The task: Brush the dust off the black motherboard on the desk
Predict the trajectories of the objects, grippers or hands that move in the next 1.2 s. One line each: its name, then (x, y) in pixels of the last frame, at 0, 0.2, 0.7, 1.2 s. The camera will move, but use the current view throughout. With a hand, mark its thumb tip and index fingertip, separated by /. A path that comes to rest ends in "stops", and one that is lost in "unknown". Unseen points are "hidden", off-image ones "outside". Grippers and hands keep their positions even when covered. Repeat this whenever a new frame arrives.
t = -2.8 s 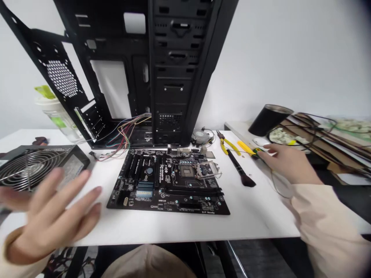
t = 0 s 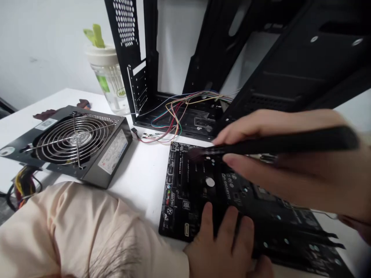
black-handled dusting brush: (261, 147) (183, 154) (182, 129) (185, 129)
left hand: (257, 260)/(258, 243) (265, 261)/(269, 253) (267, 260)/(269, 253) (269, 262)/(269, 254)
right hand: (227, 157)/(225, 153) (177, 157)/(175, 157) (180, 138)/(177, 140) (176, 142)/(170, 143)

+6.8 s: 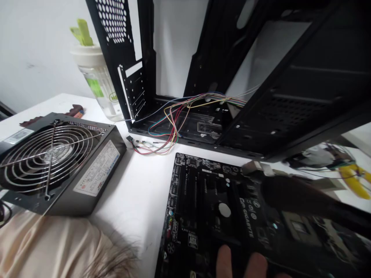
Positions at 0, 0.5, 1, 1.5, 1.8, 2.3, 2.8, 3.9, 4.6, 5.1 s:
black-handled dusting brush: hidden hidden (164, 144) (163, 153) (170, 155) (164, 147) (174, 164) (178, 159) (176, 166) (172, 171)

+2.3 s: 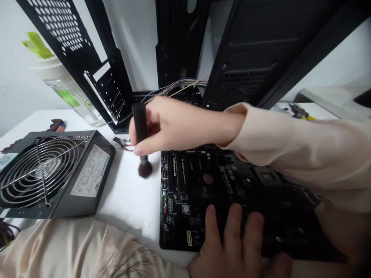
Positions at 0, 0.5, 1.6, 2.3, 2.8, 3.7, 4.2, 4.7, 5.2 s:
black-handled dusting brush: (141, 139) (153, 152) (155, 147) (156, 153) (154, 158) (163, 156) (176, 125) (215, 174) (198, 185)
left hand: (281, 260)/(279, 243) (282, 258)/(267, 237) (284, 257)/(277, 240) (284, 253)/(280, 246) (283, 253)/(284, 248) (284, 252)/(279, 242) (285, 255)/(270, 241) (283, 255)/(290, 254) (278, 251)/(283, 246)
right hand: (140, 157)/(140, 158) (147, 165)/(144, 168) (144, 154)/(161, 151) (150, 160)/(163, 157) (145, 163)/(159, 160) (151, 160)/(166, 162) (155, 130)/(171, 133) (186, 191)/(184, 186) (163, 184)/(169, 193)

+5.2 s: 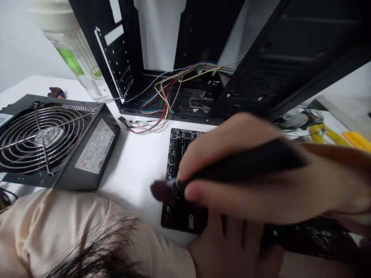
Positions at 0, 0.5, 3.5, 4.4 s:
black-handled dusting brush: (223, 171) (210, 149) (265, 215) (267, 214)
left hand: (274, 241)/(280, 237) (274, 247)/(282, 241) (250, 251)/(271, 241) (261, 247)/(274, 236)
right hand: (182, 166)/(185, 177) (185, 162)/(195, 173) (239, 227)/(254, 236) (242, 217)/(243, 217)

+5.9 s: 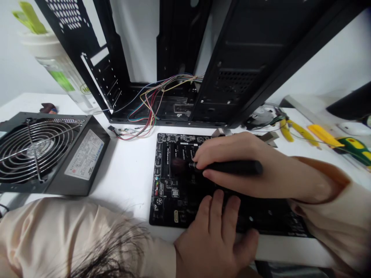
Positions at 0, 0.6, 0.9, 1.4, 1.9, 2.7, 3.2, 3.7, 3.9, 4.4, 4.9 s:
black-handled dusting brush: (217, 166) (219, 166) (259, 156) (224, 155) (199, 139) (206, 140) (207, 198) (220, 209) (226, 191) (223, 166) (229, 152)
left hand: (252, 230)/(252, 221) (252, 231)/(250, 222) (253, 232)/(252, 222) (254, 232)/(252, 221) (251, 232)/(250, 218) (251, 229)/(252, 219) (244, 228)/(239, 212) (245, 232)/(236, 214) (246, 234)/(240, 215) (251, 230)/(252, 218) (254, 230)/(253, 223)
right hand: (206, 171)/(203, 177) (207, 168)/(205, 176) (221, 157)/(222, 165) (211, 157)/(205, 163) (198, 143)/(185, 143) (202, 148)/(191, 150) (201, 187)/(190, 193) (211, 196)/(195, 199) (213, 202)/(196, 199) (207, 169)/(198, 171) (209, 158)/(204, 157)

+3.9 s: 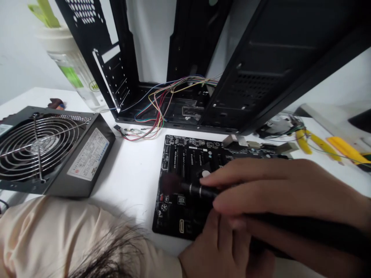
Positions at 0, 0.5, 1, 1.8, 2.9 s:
black-handled dusting brush: (249, 212) (244, 180) (254, 166) (180, 161) (201, 100)
left hand: (259, 255)/(251, 232) (267, 253)/(269, 238) (271, 254)/(271, 246) (262, 261)/(265, 240) (263, 259)/(268, 240)
right hand: (232, 222)/(212, 217) (223, 181)/(213, 183) (228, 170)/(222, 168) (171, 156)/(177, 161) (186, 105)/(186, 109)

